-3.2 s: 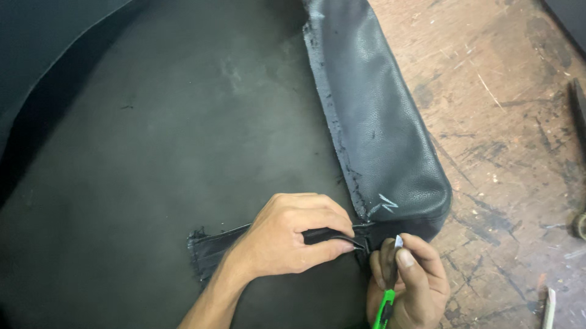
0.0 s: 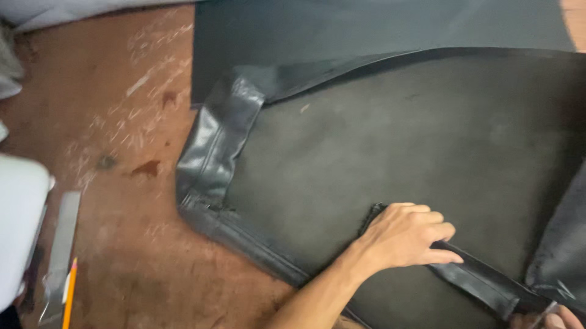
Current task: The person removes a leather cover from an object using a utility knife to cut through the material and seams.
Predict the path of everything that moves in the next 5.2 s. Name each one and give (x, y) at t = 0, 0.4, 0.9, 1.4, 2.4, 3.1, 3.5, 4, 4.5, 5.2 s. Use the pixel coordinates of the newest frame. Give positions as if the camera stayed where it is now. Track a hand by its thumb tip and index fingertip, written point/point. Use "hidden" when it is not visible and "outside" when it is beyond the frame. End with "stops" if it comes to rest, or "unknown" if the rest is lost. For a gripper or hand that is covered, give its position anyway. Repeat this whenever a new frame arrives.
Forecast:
green utility knife: (544, 317) outside outside (519, 326) (518, 320) (512, 314) (509, 311) (509, 314) (508, 309) (507, 300)
black leather cover: (403, 183) (378, 177) (428, 166) (449, 158) (463, 175) (453, 187) (453, 188) (452, 189) (451, 188) (454, 181)
left hand: (457, 259)/(436, 238) (450, 248)/(429, 229) (458, 234)/(449, 218) (513, 293)/(530, 257) (492, 262)/(514, 254) (478, 258)/(498, 247) (477, 253)/(499, 242) (480, 252)/(496, 240) (478, 252)/(496, 241) (484, 253)/(503, 240)
right hand: (553, 312)/(550, 306) (530, 304)/(529, 298) (541, 304)/(538, 290) (528, 294)/(535, 284) (514, 293)/(518, 288) (511, 290)/(519, 284) (508, 287)/(518, 282) (511, 293)/(521, 284) (512, 290)/(522, 283) (513, 284)/(527, 279)

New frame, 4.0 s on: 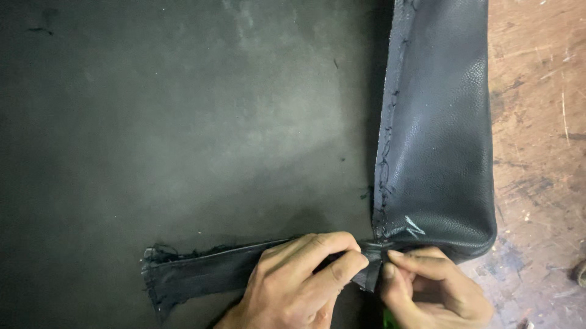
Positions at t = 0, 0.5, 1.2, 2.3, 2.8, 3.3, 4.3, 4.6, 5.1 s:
green utility knife: (386, 311) (385, 303) (383, 295) (387, 290) hidden hidden (384, 309) (384, 313) (391, 319)
black leather cover: (284, 160) (281, 159) (280, 146) (259, 134) (200, 125) (183, 141) (304, 129) (307, 132) (315, 137)
left hand: (337, 271)/(355, 253) (334, 270)/(354, 253) (341, 275)/(363, 252) (359, 294)/(378, 279) (362, 275)/(362, 272) (372, 293)/(383, 281) (368, 264)/(392, 250) (368, 261)/(387, 250) (386, 257)/(397, 246)
right hand: (388, 270)/(399, 256) (389, 267)/(399, 256) (389, 261)/(404, 254) (397, 250)/(418, 257) unknown

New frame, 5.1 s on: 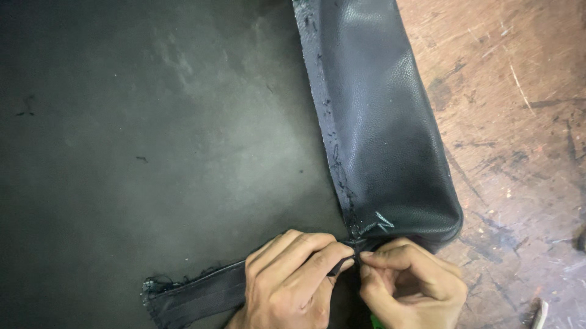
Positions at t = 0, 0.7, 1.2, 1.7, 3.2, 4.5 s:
green utility knife: (374, 317) (373, 320) (376, 295) (354, 287) (348, 300) (345, 292)
black leather cover: (252, 164) (252, 163) (256, 167) (274, 167) (277, 183) (279, 180)
left hand: (340, 258)/(342, 247) (340, 263)/(338, 251) (344, 269)/(349, 255) (360, 266)/(359, 258) stops
right hand: (369, 264)/(371, 263) (367, 270)/(368, 262) (382, 286)/(389, 269) (363, 284)/(370, 280) (357, 283)/(360, 280) (355, 287)/(364, 286)

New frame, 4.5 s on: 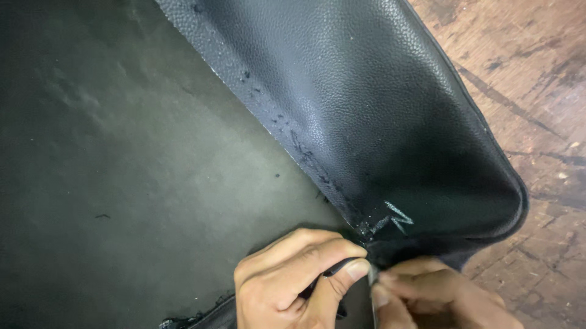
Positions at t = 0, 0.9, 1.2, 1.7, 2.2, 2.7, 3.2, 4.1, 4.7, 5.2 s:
green utility knife: (374, 291) (366, 288) (362, 290) (362, 294) (362, 290) (363, 290) (375, 292) (373, 284) (365, 294) (372, 286)
black leather cover: (252, 174) (239, 172) (236, 176) (235, 180) (236, 181) (236, 180) (243, 178) (235, 189) stops
left hand: (360, 264)/(356, 252) (356, 273)/(352, 262) (352, 273)/(348, 262) (346, 272)/(342, 262) (346, 275)/(339, 263) (345, 279)/(337, 267) (345, 276)/(335, 262) (342, 284)/(338, 272) stops
right hand: (387, 284)/(397, 284) (373, 283)/(384, 286) (371, 284)/(382, 284) (371, 284)/(383, 284) (373, 288)/(385, 286) (370, 286)/(380, 280) (387, 304)/(405, 295) (385, 285)/(394, 282) (370, 288)/(383, 289) (375, 286)/(388, 283)

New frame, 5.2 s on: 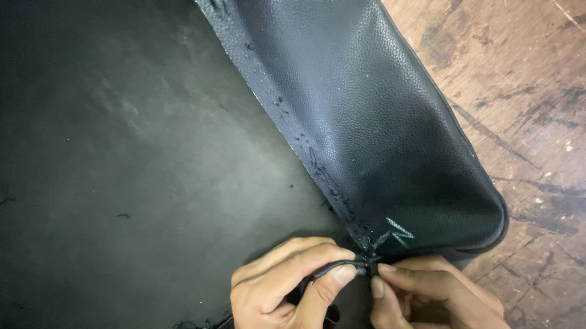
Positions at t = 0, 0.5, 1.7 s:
green utility knife: (375, 272) (377, 281) (367, 286)
left hand: (349, 266)/(344, 254) (352, 267)/(343, 255) (339, 278)/(334, 260)
right hand: (377, 273)/(390, 270) (383, 281)/(394, 278) (371, 282)/(383, 284)

